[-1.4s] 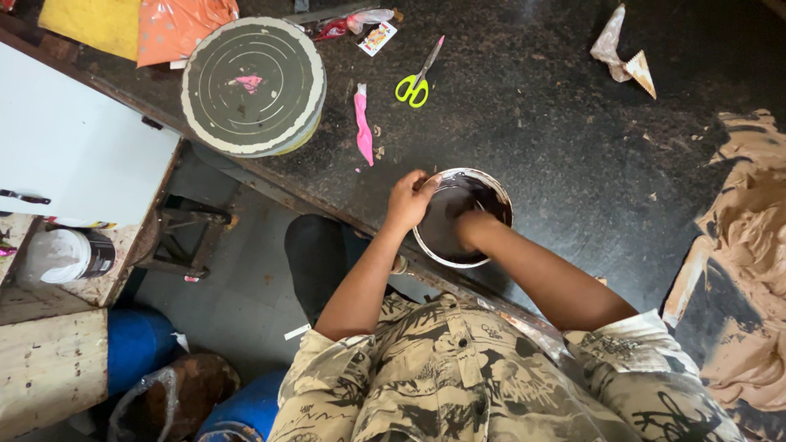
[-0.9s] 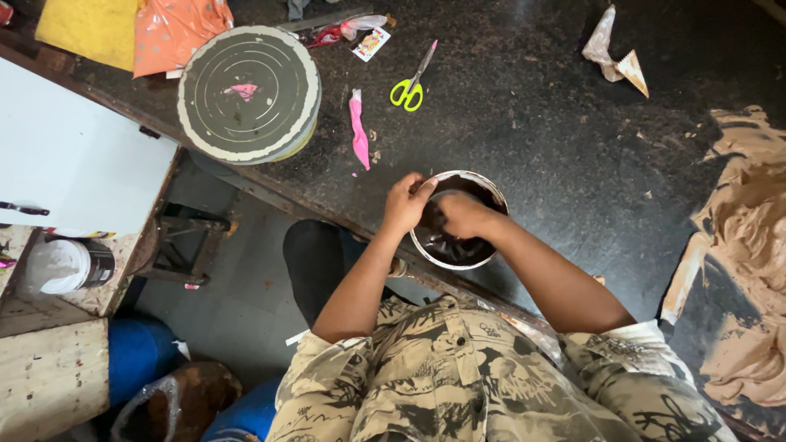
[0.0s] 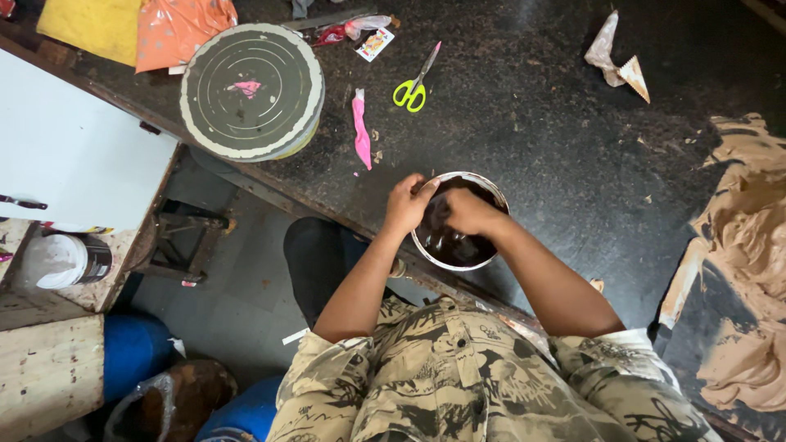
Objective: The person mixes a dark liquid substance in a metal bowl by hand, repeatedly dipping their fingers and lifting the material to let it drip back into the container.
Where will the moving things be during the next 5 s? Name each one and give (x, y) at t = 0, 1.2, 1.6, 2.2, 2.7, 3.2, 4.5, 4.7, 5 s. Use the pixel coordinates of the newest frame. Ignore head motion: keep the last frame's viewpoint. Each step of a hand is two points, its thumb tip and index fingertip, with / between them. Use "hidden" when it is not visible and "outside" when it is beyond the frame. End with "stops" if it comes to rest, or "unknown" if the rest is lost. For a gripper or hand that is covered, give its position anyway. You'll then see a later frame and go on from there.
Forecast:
right hand: (446, 219)/(438, 212) (455, 218)/(457, 210) (450, 252)/(449, 247) (454, 211)/(455, 207) (464, 254)/(463, 250) (461, 222)/(467, 211) (546, 168)/(516, 161) (547, 160)/(526, 150) (531, 180)/(518, 169)

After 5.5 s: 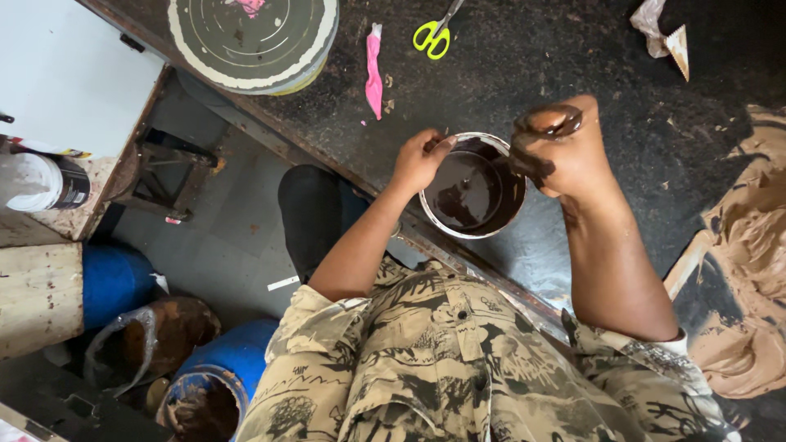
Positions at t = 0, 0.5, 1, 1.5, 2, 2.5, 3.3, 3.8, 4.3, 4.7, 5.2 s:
left hand: (452, 139)/(445, 146) (454, 139)/(446, 146) (478, 139)/(461, 142) (455, 134)/(448, 138) (458, 134)/(448, 137) (460, 135)/(449, 141) stops
right hand: (521, 139)/(543, 156) (494, 164)/(506, 165) (477, 192)/(483, 169) (532, 154)/(505, 153) (603, 123)/(552, 135) (540, 171)/(535, 138) (531, 183)/(524, 144) (529, 181)/(525, 144) (530, 186)/(518, 146) (560, 158)/(559, 183) (537, 164)/(551, 172)

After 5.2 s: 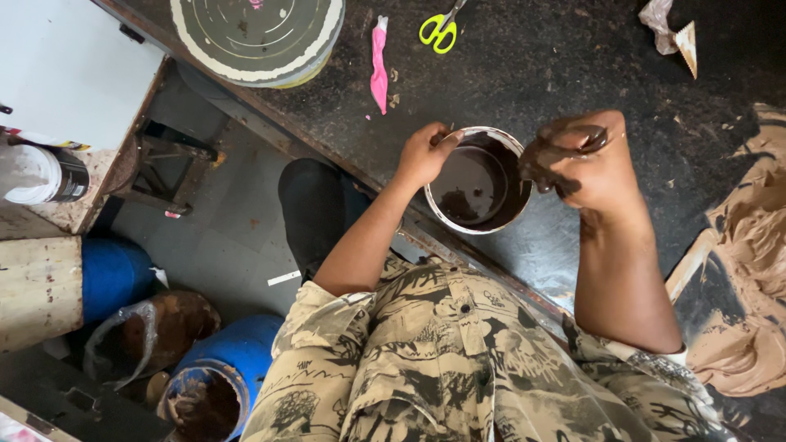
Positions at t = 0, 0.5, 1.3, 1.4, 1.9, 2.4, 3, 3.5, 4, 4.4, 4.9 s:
white tub of dark chocolate: (478, 179) (478, 178) (480, 187) (482, 185) (478, 185) (480, 182) (491, 163) (482, 153) (480, 159) stops
left hand: (460, 134)/(452, 138) (460, 133)/(450, 136) (464, 139)/(451, 143) (464, 137)/(451, 141) (463, 140)/(453, 142) (483, 132)/(471, 133) (481, 113)/(466, 111) (452, 112)/(445, 122) (451, 121)/(444, 128) stops
right hand: (539, 158)/(553, 167) (515, 162)/(525, 161) (512, 255)/(495, 206) (513, 254)/(509, 219) (561, 171)/(512, 173) (560, 205)/(502, 175) (526, 236)/(529, 196) (530, 161)/(503, 134) (511, 125)/(524, 83) (504, 131)/(504, 99) (519, 108)/(522, 97)

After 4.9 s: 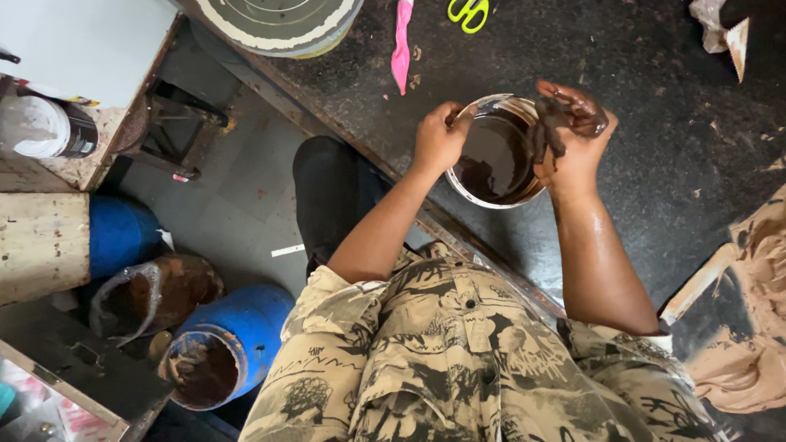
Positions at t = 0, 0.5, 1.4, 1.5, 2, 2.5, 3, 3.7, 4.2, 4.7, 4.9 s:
white tub of dark chocolate: (497, 151) (495, 150) (500, 151) (500, 150) (500, 147) (515, 143) (507, 146) (502, 156) (508, 162) (500, 161) (500, 164)
left hand: (472, 107)/(467, 113) (472, 107)/(466, 112) (470, 104)/(462, 113) (470, 106)/(461, 112) (470, 103)/(462, 111) (499, 94)/(483, 89) (489, 96)/(479, 98) (490, 93)/(480, 111) (499, 104)/(490, 105) (482, 105)/(473, 114) (482, 109)/(475, 112)
right hand: (551, 102)/(555, 90) (539, 102)/(544, 93) (533, 235)/(534, 205) (552, 208)/(535, 202) (607, 180)/(549, 177) (543, 235)/(548, 181) (513, 162)/(510, 133) (495, 180)/(492, 172) (482, 178)/(490, 153) (468, 131)/(455, 126) (468, 149)/(454, 144)

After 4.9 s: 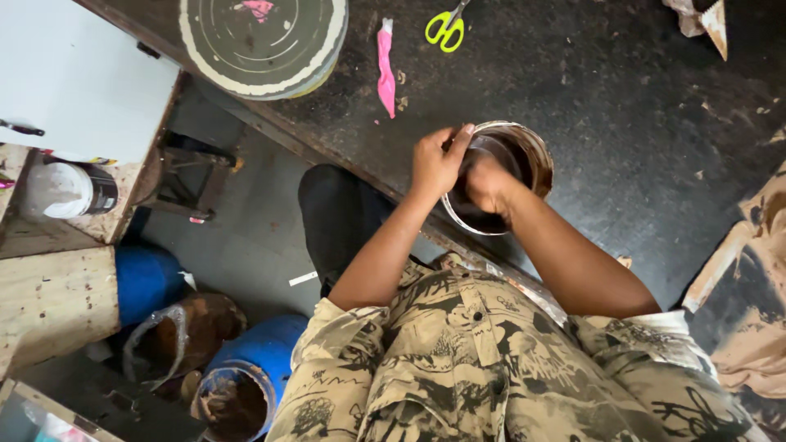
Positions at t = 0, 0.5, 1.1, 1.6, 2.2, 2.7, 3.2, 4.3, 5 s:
left hand: (469, 128)/(465, 131) (472, 127)/(466, 136) (463, 128)/(458, 139) (465, 130)/(458, 142) stops
right hand: (466, 165)/(452, 162) (472, 186)/(469, 172) (485, 200)/(479, 198) (474, 205)/(469, 202) (472, 201)/(469, 201) (478, 194)/(471, 188) (478, 201)/(474, 184) (485, 206)/(482, 198) (482, 205)/(473, 196)

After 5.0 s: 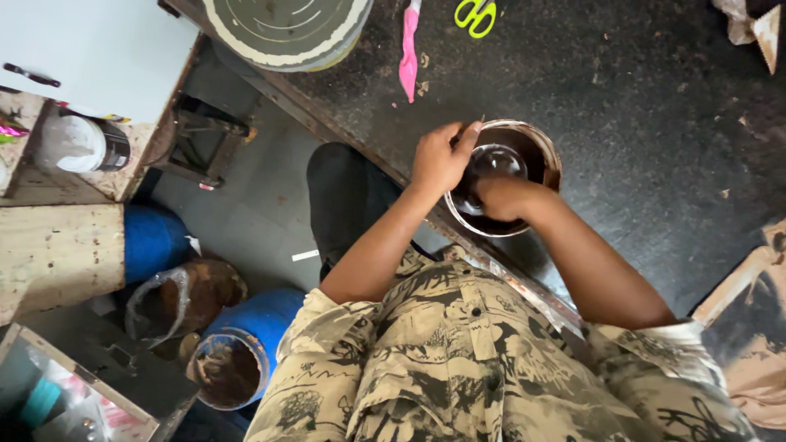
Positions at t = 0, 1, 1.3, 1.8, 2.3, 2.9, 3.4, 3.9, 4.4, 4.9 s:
white tub of dark chocolate: (502, 177) (492, 173) (491, 173) (492, 175) (493, 175) (494, 176) (492, 175) (492, 173) (490, 172) (487, 170)
left hand: (477, 125)/(468, 133) (460, 124)/(449, 142) (459, 125)/(447, 141) (460, 125)/(448, 141) (460, 126)/(451, 139) (462, 126)/(450, 142) (460, 124)/(451, 140) (460, 125)/(447, 142) (457, 121)/(446, 140) (454, 121)/(445, 139)
right hand: (492, 198)/(483, 188) (495, 195)/(493, 193) (495, 194)/(489, 189) (493, 198)/(493, 198) (492, 202)/(486, 199) (492, 201)/(487, 200) (481, 198)/(476, 191) (492, 187)/(487, 182) (485, 159)/(483, 162) (512, 121)/(484, 112)

